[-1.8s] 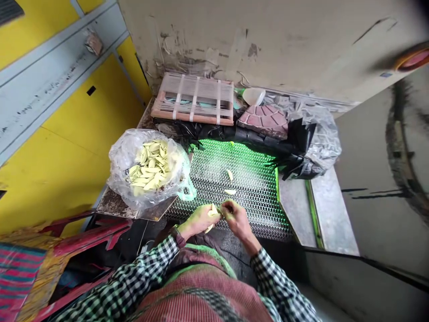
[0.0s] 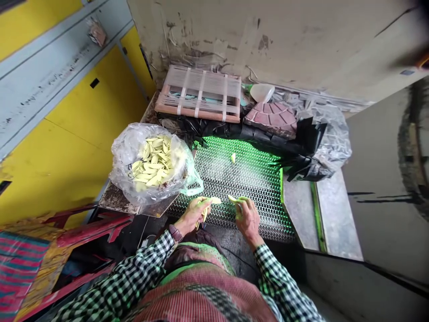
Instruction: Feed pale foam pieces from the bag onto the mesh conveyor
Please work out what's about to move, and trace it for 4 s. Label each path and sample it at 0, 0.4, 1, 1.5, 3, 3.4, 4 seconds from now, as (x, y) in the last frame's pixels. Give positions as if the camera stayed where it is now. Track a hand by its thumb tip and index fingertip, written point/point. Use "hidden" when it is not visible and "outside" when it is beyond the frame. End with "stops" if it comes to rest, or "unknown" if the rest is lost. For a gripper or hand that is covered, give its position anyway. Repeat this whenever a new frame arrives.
handful of pale foam pieces: (208, 206) (207, 206) (208, 208) (209, 200) (213, 198) (214, 204) (214, 202)
pale foam piece: (233, 199) (237, 184) (237, 184) (237, 184) hidden hidden hidden
pale foam piece: hidden hidden (228, 199) (231, 180) hidden hidden hidden
pale foam piece: hidden hidden hidden (215, 207) (234, 156) (234, 156) hidden
left hand: (214, 200)/(212, 204) (213, 199)/(209, 203) (214, 197)/(212, 203) (215, 192)/(211, 196) (214, 191)/(218, 198) (216, 192)/(221, 199) (218, 198)/(215, 203)

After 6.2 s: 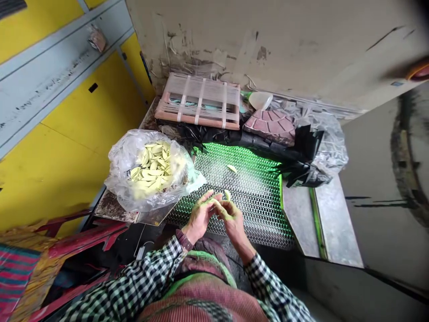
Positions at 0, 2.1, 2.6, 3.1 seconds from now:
clear plastic bag of foam pieces: (150, 169) (151, 174) (151, 176) (150, 179)
left hand: (216, 200)/(214, 191) (155, 166)/(161, 153) (142, 154)/(153, 150) (139, 152)/(153, 144)
right hand: (222, 203)/(219, 205) (188, 157)/(191, 159) unknown

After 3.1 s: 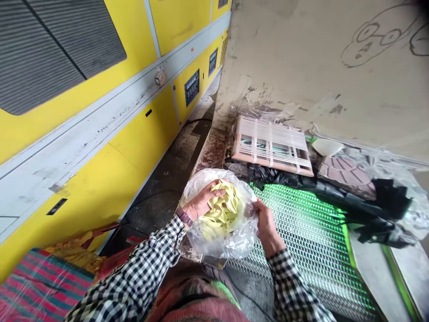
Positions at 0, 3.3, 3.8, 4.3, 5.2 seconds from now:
clear plastic bag of foam pieces: (220, 215) hidden hidden (207, 199) (207, 199)
handful of pale foam pieces: (217, 191) hidden hidden (284, 276) (279, 256)
pale foam piece: hidden hidden hidden (287, 244) (298, 209)

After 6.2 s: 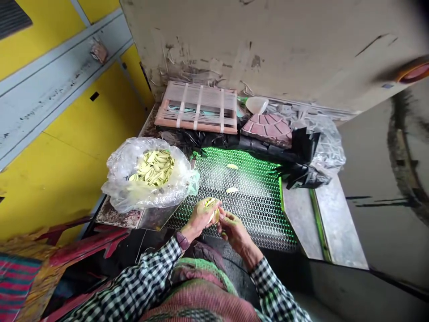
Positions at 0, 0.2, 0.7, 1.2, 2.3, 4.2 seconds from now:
handful of pale foam pieces: (213, 212) (204, 205) (212, 212) stops
left hand: (221, 201)/(221, 205) (214, 199)/(214, 202) (218, 215)/(217, 209) (213, 207)/(211, 209) (215, 208)/(213, 211) (211, 201)/(209, 195)
right hand: (217, 213)/(217, 220) (232, 205)/(233, 211) (221, 211)/(220, 212) (220, 207)/(221, 213) (231, 212)/(229, 214) (231, 206)/(234, 213)

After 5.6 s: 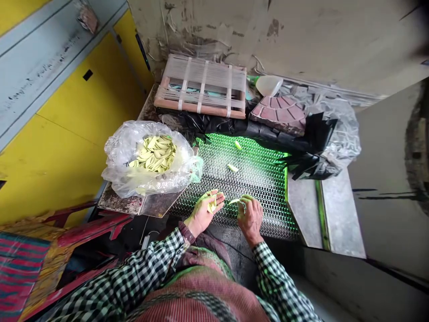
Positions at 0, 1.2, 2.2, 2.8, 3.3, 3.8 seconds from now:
handful of pale foam pieces: (211, 203) (204, 202) (213, 198) (215, 200) (211, 200) (214, 193)
pale foam piece: hidden hidden (216, 198) (233, 182) stops
pale foam piece: hidden hidden hidden hidden (231, 187) (233, 169)
left hand: (216, 196)/(217, 191) (207, 195)/(206, 189) (216, 189)/(216, 183) (218, 187)/(222, 185) (211, 188)/(215, 187) (218, 189)/(219, 184)
right hand: (239, 202)/(238, 200) (235, 182)/(236, 181) (220, 199)/(220, 196) (220, 196)/(220, 195) (234, 193)/(232, 193) (229, 193)/(229, 198)

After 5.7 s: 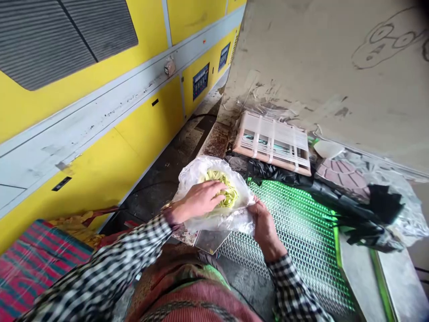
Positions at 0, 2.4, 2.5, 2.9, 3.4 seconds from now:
handful of pale foam pieces: hidden (222, 182) (233, 185) (269, 230) (264, 243)
left hand: (224, 198)/(227, 190) (230, 166)/(231, 168) (243, 174)/(244, 175) (286, 227)/(274, 222) (277, 244)/(268, 246)
right hand: (247, 209)/(244, 198) (248, 206)/(247, 201) (256, 206)/(256, 199) (283, 230)/(277, 231) (284, 245)/(277, 246)

